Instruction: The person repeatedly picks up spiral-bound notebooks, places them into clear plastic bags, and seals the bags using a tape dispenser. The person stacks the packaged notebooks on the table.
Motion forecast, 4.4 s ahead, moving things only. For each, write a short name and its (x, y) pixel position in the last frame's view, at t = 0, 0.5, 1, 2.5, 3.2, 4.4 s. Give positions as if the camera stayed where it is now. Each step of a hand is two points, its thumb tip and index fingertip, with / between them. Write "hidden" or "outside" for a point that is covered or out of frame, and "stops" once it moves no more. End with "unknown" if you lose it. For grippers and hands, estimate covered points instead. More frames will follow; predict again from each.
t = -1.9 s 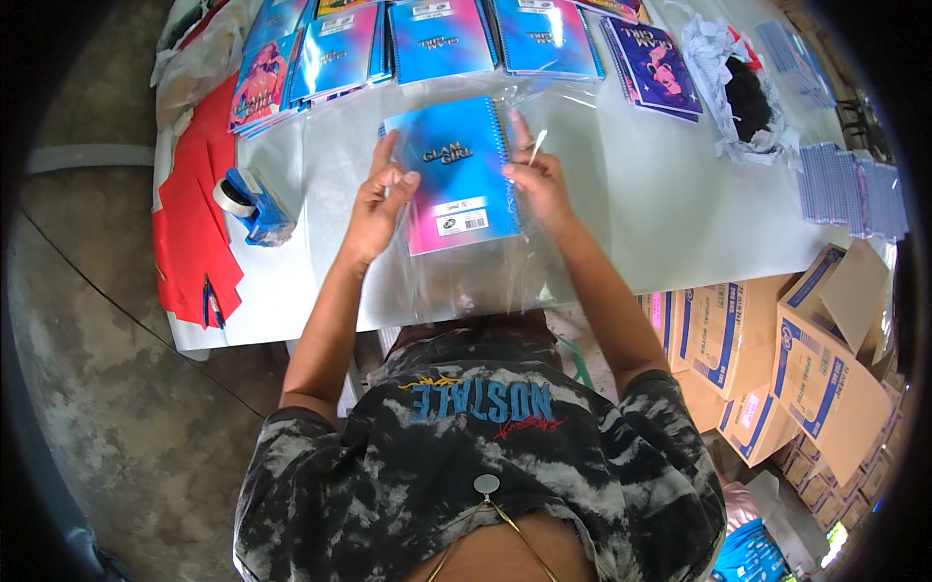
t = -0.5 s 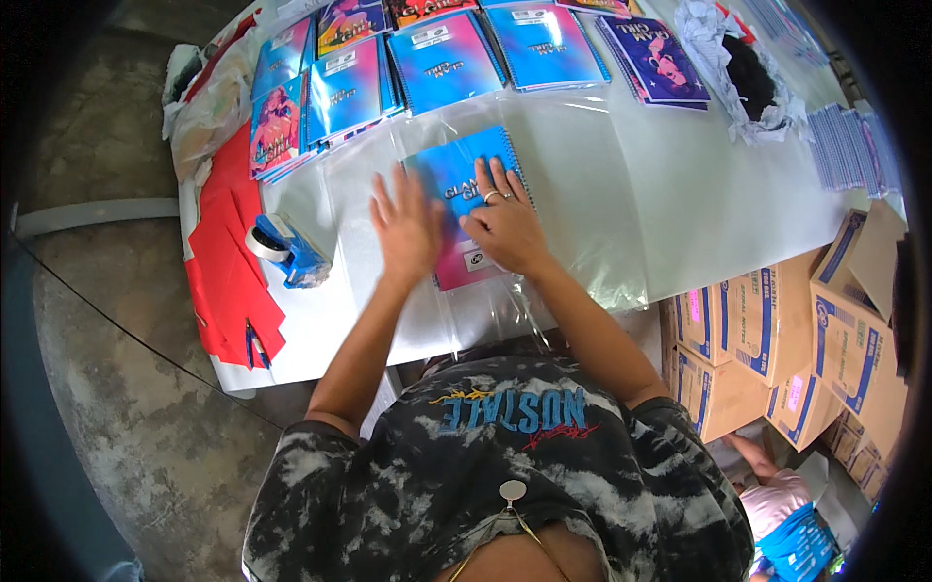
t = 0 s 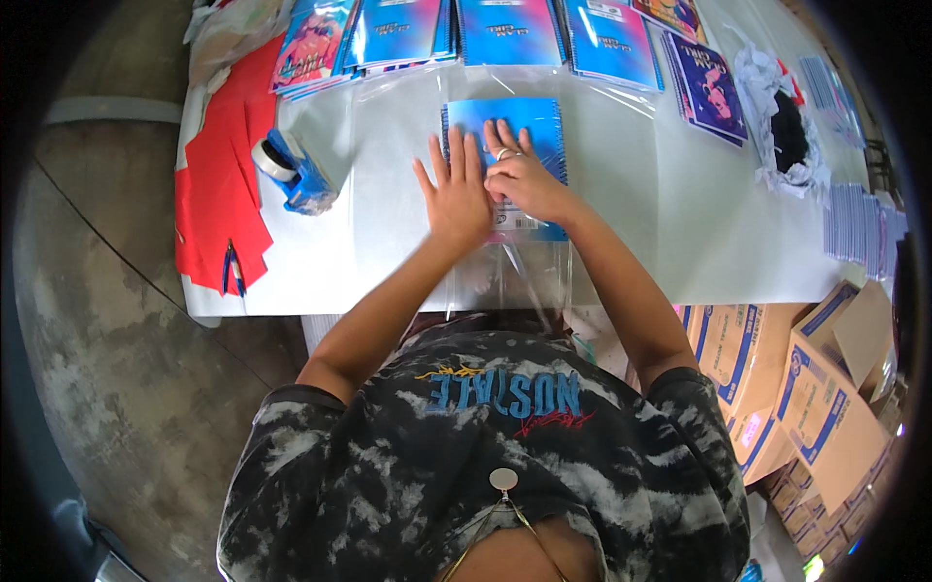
plastic-wrapped stack of spiral notebooks: (504, 169) (508, 171) (503, 172) (507, 140) (504, 144) (524, 146)
left hand: (495, 199)/(476, 146) (361, 212)/(343, 192) (295, 223)/(306, 214) (400, 103)/(429, 89) (457, 151)/(443, 126) (495, 107)/(504, 89)
right hand: (487, 187)/(490, 191) (508, 199)/(494, 194) (502, 194)/(487, 126) (585, 115)/(566, 108) (559, 101)/(566, 94) (512, 156)/(496, 128)

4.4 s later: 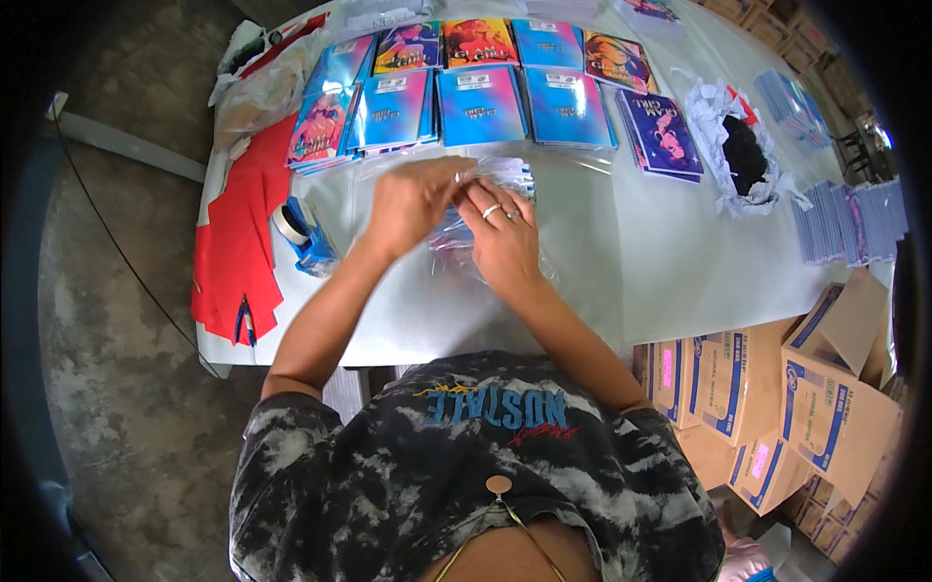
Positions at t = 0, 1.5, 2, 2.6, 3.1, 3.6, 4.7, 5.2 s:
plastic-wrapped stack of spiral notebooks: (484, 207) (466, 208) (461, 220) (449, 213) (454, 200) (445, 203) (448, 191) (446, 202)
left hand: (460, 177)/(467, 162) (457, 221)/(464, 250) (533, 285)/(537, 291) (399, 197)/(377, 163) (320, 135)/(300, 110) (420, 207)/(413, 186) (444, 233)/(461, 231) (266, 207)/(267, 209)
right hand: (477, 217)/(461, 194) (478, 220)/(462, 212) (436, 217)/(437, 161) (467, 159)/(482, 154) (435, 326)/(423, 303) (455, 166)/(462, 130) (469, 207)/(459, 199) (473, 212)/(472, 220)

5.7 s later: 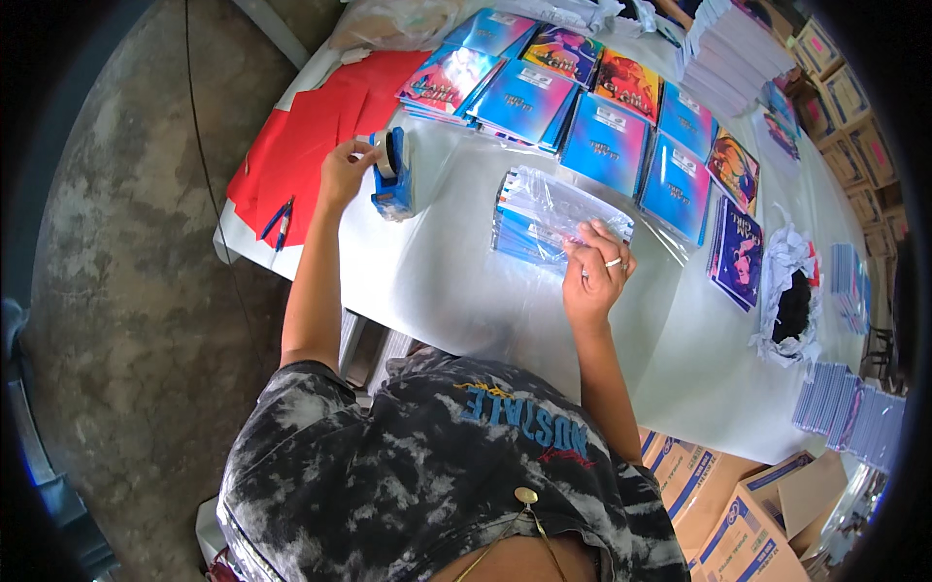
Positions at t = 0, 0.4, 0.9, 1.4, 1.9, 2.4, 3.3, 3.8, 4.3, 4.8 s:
plastic-wrapped stack of spiral notebooks: (561, 223) (558, 224) (556, 224) (555, 225) (551, 223) (546, 224) (554, 224) (533, 282) (769, 330) (864, 419)
left hand: (376, 153)/(370, 151) (364, 170)/(362, 171) (388, 205)/(377, 198) (373, 208)/(381, 217) (388, 187)/(394, 195) (357, 187)/(368, 188) (534, 247)/(517, 264) (502, 229)/(525, 258) (728, 298)/(724, 260) (671, 280)/(667, 261)
right hand: (568, 244)/(570, 252) (572, 242)/(573, 256) (573, 241)/(574, 255) (571, 240)/(576, 255) (573, 239)/(576, 253) (573, 240)/(575, 253) (562, 262)/(570, 209) (552, 320)/(553, 296) (731, 385)/(733, 363) (861, 454)/(855, 449)

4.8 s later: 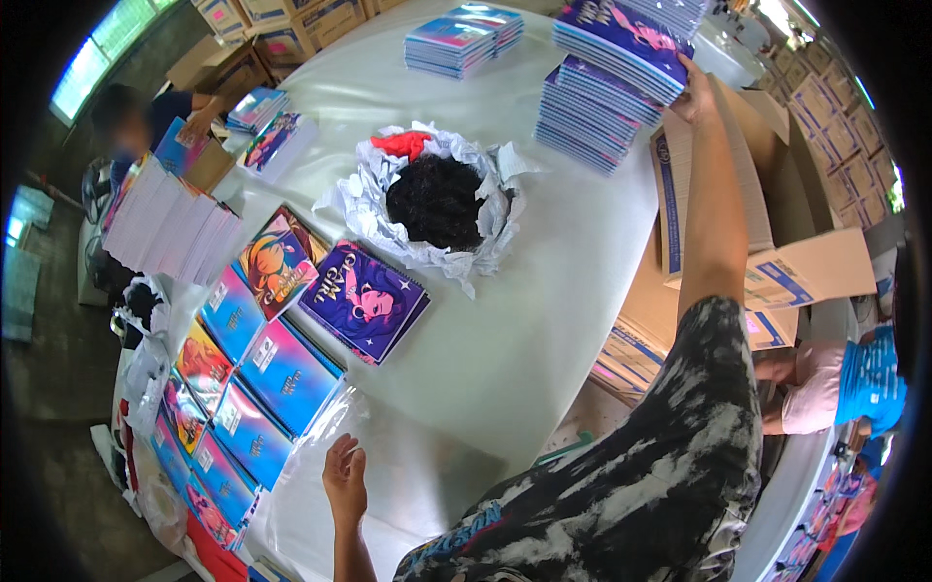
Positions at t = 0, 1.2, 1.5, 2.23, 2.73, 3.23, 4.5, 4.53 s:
purple Glam Girl notebook: (363, 300) (397, 308) (348, 470) (383, 516) (383, 516) hidden hidden hidden
blue-backed notebook with orange and pink cover: (290, 375) (294, 366) (195, 432) outside outside hidden hidden hidden
blue-backed notebook with yellow and green cover: (252, 432) (252, 432) (253, 428) (254, 420) (286, 472) (362, 505) hidden hidden
blue-backed notebook with multicolour cover: (223, 477) (223, 477) (223, 477) (223, 477) (237, 463) (223, 481) (377, 481) (377, 481)
left hand: (361, 449)/(347, 433) (292, 371)/(264, 393) (222, 429)/(204, 432) (230, 474)/(206, 488) (237, 466)/(211, 486) (236, 522)/(225, 525) (201, 554)/(193, 541) (205, 565)/(197, 550)
right hand: (674, 55)/(664, 64) (458, 337)/(448, 316) (384, 469)/(370, 454) (257, 466)/(245, 416) (310, 483)/(286, 456) (391, 492)/(366, 470) (337, 468)/(320, 445) (332, 463)/(315, 439)

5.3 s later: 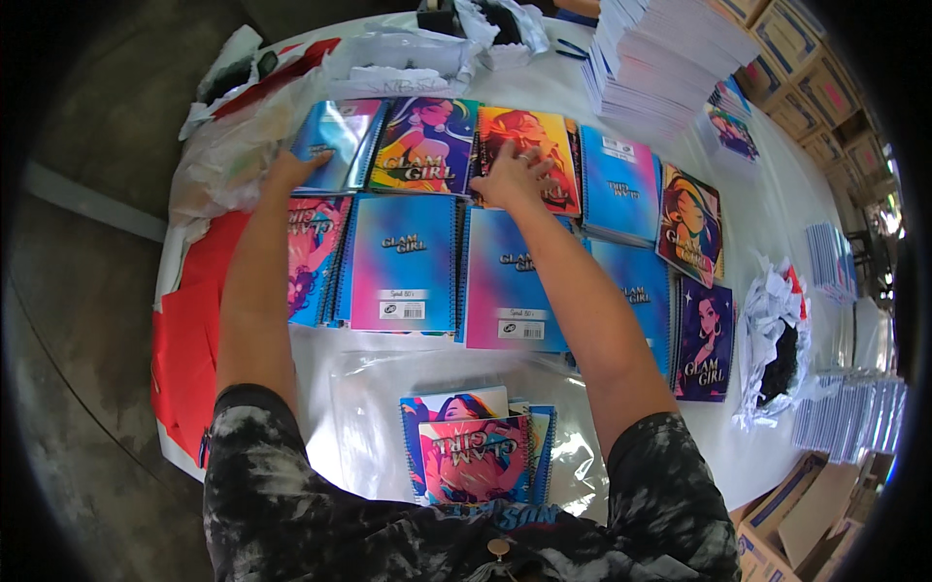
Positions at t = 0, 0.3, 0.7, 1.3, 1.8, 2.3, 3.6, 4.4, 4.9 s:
blue and pink spiral notebook: (336, 145) (333, 135) (439, 137) (420, 432) (399, 468) (416, 457) hidden hidden hidden
orange Glam Girl notebook: (527, 157) (584, 88) (649, 192) (468, 515) hidden hidden hidden hidden hidden
purple and green Glam Girl notebook: (425, 145) (425, 145) (451, 237) (494, 396) hidden hidden hidden hidden hidden
blue-backed notebook with purple and teal cover: (619, 183) (610, 176) (597, 165) (687, 434) (505, 477) hidden hidden hidden hidden
Glam Girl notebook with blonde girl: hidden hidden hidden hidden (589, 479) (488, 479) hidden hidden hidden
stack of spiral notebooks: hidden hidden hidden hidden hidden hidden (477, 488) (489, 494) (492, 460)
left hand: (323, 157)/(284, 144) (320, 122)/(294, 118) (415, 148)/(382, 145) (401, 466)/(386, 453) (380, 515)/(371, 501) (446, 494)/(426, 473) (456, 496)/(428, 447) (468, 512)/(454, 477) (459, 461)/(444, 459)
right hand: (483, 180)/(518, 141) (592, 113)/(590, 65) (587, 190)/(609, 181) (725, 448)/(710, 431) (611, 505)/(607, 483) (558, 443)/(575, 422) (506, 490)/(531, 446) (492, 515)/(520, 467) (509, 472)/(530, 472)

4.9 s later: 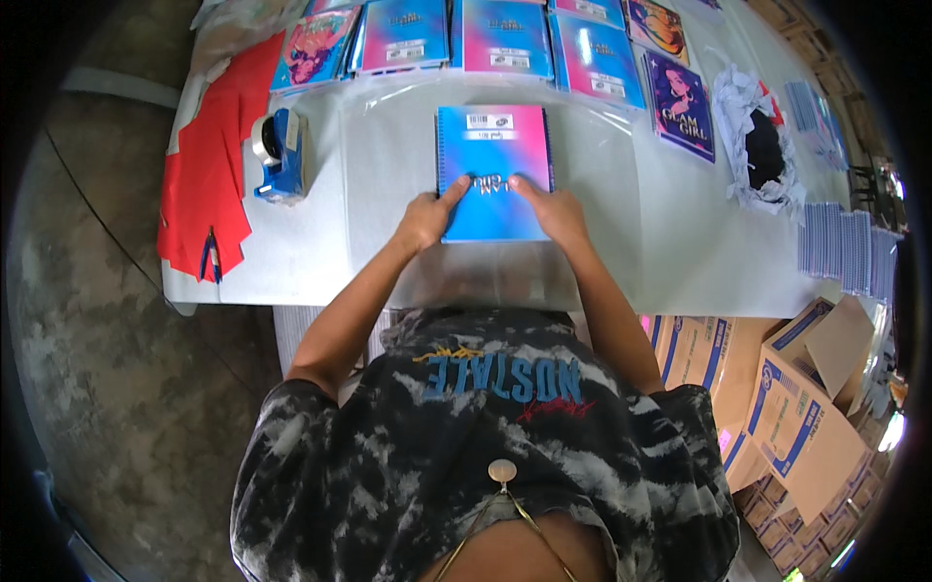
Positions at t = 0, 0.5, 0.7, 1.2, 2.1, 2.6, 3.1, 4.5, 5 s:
left hand: (462, 178)/(448, 209) (377, 172)/(362, 172) (379, 173)/(363, 161) (355, 160)/(345, 158) (357, 139)/(391, 136) (391, 160)/(392, 136) (460, 164)/(455, 185) (382, 170)/(348, 164) (393, 181)/(346, 164)
right hand: (512, 181)/(535, 211) (597, 199)/(608, 200) (603, 207)/(616, 194) (625, 198)/(627, 201) (609, 175)/(598, 167) (609, 166)/(596, 151) (574, 178)/(577, 188) (598, 185)/(594, 198) (596, 186)/(599, 205)

